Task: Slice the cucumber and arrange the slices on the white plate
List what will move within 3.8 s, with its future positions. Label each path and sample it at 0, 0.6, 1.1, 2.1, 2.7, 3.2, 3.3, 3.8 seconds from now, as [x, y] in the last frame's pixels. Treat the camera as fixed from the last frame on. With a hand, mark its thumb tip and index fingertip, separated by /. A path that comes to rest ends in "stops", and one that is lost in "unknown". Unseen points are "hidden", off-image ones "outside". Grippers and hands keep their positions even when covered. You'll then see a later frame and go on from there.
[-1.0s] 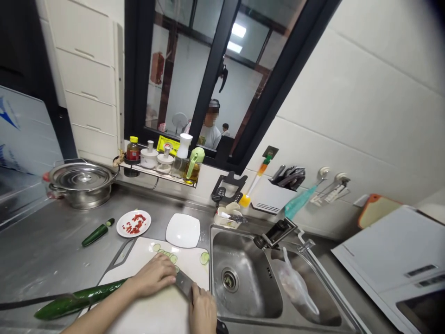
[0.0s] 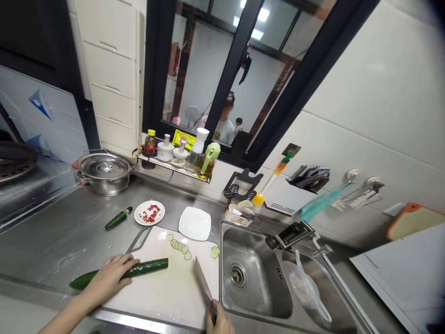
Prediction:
kitchen knife: [204, 284] [203, 285] [203, 287] [200, 284] [190, 278] [170, 284] [168, 283] [163, 285]
long cucumber: [122, 272] [88, 263] [79, 258] stops
cucumber slice: [170, 238] [170, 238] [170, 238] [168, 239] [158, 263] [155, 263] stops
left hand: [130, 275]/[141, 260] [99, 265]/[106, 255] [131, 249]/[139, 234] [166, 237]/[168, 238] [154, 261]/[158, 259] stops
right hand: [214, 308]/[211, 298] [210, 307]/[208, 300] [210, 311]/[208, 306] [207, 309]/[205, 305] [195, 300]/[193, 296] [179, 306]/[179, 306] [177, 304]/[176, 305] [169, 307]/[168, 306]

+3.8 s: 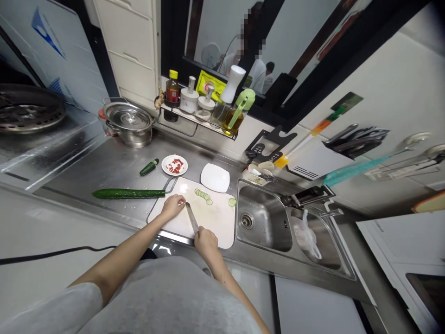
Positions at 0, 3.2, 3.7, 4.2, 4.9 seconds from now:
kitchen knife: [193, 220] [224, 234] [225, 234] [206, 227] [195, 226]
cucumber slice: [184, 205] [171, 208] [171, 208] hidden hidden
cucumber slice: hidden [210, 205] [211, 205] [187, 211] [186, 210]
left hand: [183, 203]/[185, 202] [207, 203]/[210, 203] [208, 203]/[210, 203] [185, 208]/[186, 206] [182, 207]/[184, 206]
right hand: [200, 234]/[198, 233] [227, 246]/[225, 247] [228, 247]/[225, 249] [214, 241]/[211, 243] [203, 241]/[201, 240]

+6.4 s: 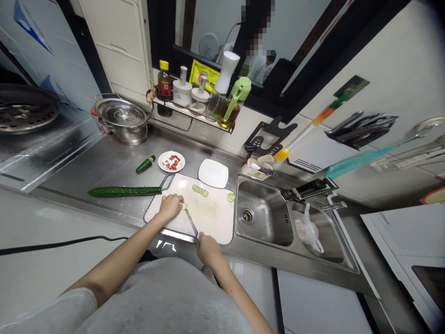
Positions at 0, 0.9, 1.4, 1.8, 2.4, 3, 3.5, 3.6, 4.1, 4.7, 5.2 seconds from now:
kitchen knife: [193, 225] [212, 226] [211, 225] [216, 223] [222, 227] [209, 224] [198, 224] [198, 224] [197, 223] stops
cucumber slice: [184, 206] [171, 205] stops
cucumber slice: hidden hidden hidden hidden [208, 194] [191, 208] stops
left hand: [180, 204]/[182, 203] [167, 205]/[169, 203] [166, 201]/[167, 200] [182, 199]/[184, 196] [205, 193]/[205, 192] [188, 204]/[190, 203] [184, 204]/[187, 204] stops
right hand: [202, 242]/[199, 240] [216, 237]/[215, 239] [216, 237]/[215, 240] [220, 236]/[218, 237] [226, 240]/[223, 241] [216, 239]/[214, 239] [206, 239]/[204, 239] [206, 239]/[204, 239] [205, 239]/[202, 237] stops

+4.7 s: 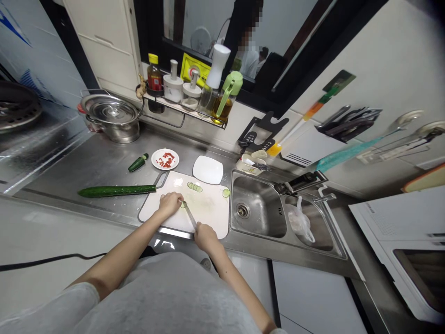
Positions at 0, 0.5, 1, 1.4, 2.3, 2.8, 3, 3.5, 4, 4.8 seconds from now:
kitchen knife: [191, 217] [190, 217] [203, 223] [208, 219] [214, 217] [215, 219] [215, 221] [210, 216] [196, 216] [193, 214]
cucumber slice: [183, 205] [183, 205] [188, 204] [171, 200] [168, 201] [168, 201] [168, 201] [168, 201] hidden hidden
cucumber slice: hidden hidden hidden hidden [202, 189] [202, 190] [202, 190] [188, 201] [184, 200] [184, 200]
left hand: [179, 202]/[182, 201] [178, 201]/[182, 201] [182, 202]/[185, 202] [167, 198]/[169, 198] [199, 189]/[201, 187] [201, 188]/[201, 189] [200, 188]/[201, 189] [186, 198]/[188, 198] [181, 199]/[183, 196] [182, 199]/[184, 197]
right hand: [199, 231]/[196, 230] [200, 233]/[197, 231] [212, 237]/[207, 237] [216, 232]/[210, 232] [220, 230]/[216, 230] [221, 232]/[217, 232] [221, 234]/[217, 234] [216, 229]/[213, 231] [204, 230]/[201, 230] [202, 229]/[198, 226]

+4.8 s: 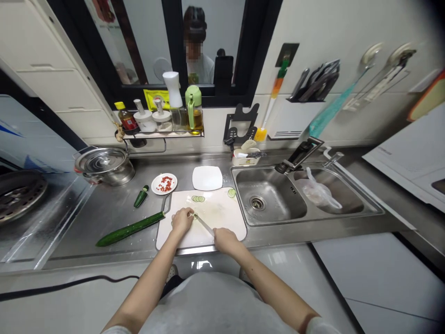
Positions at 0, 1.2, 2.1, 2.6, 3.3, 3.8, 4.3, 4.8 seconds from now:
kitchen knife: [206, 226] [208, 229] [224, 225] [221, 226] [220, 226] [224, 224] stops
cucumber slice: [193, 216] [194, 216] [196, 217] [181, 220] [176, 221] stops
left hand: [191, 216]/[193, 213] [192, 216]/[193, 213] [193, 215]/[193, 215] [179, 218]/[179, 218] [172, 221]/[173, 222] [186, 210]/[186, 208] [200, 198]/[200, 196] [200, 198]/[202, 198]
right hand: [218, 237]/[214, 237] [223, 244]/[218, 241] [234, 238]/[233, 240] [231, 237]/[230, 239] [230, 237]/[229, 239] [232, 235]/[232, 237] stops

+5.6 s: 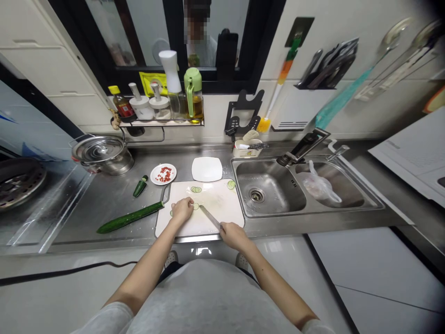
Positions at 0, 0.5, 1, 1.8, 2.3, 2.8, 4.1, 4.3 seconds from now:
kitchen knife: [212, 219] [207, 218] [204, 215] [208, 218] [221, 218] [222, 218] [226, 216] hidden
cucumber slice: [195, 207] [196, 205] [195, 206] [196, 206] [197, 206] [183, 207] [174, 212] [174, 212]
left hand: [190, 206]/[193, 204] [191, 207]/[193, 204] [191, 207]/[194, 204] [192, 206]/[194, 204] [192, 204]/[196, 204] [180, 207]/[183, 206] [197, 189]/[198, 188] [196, 189]/[199, 189]
right hand: [222, 230]/[221, 231] [220, 230]/[217, 230] [217, 228]/[213, 226] [221, 231]/[218, 230] [229, 229]/[228, 232] [230, 228]/[228, 231] [233, 226]/[232, 229] unknown

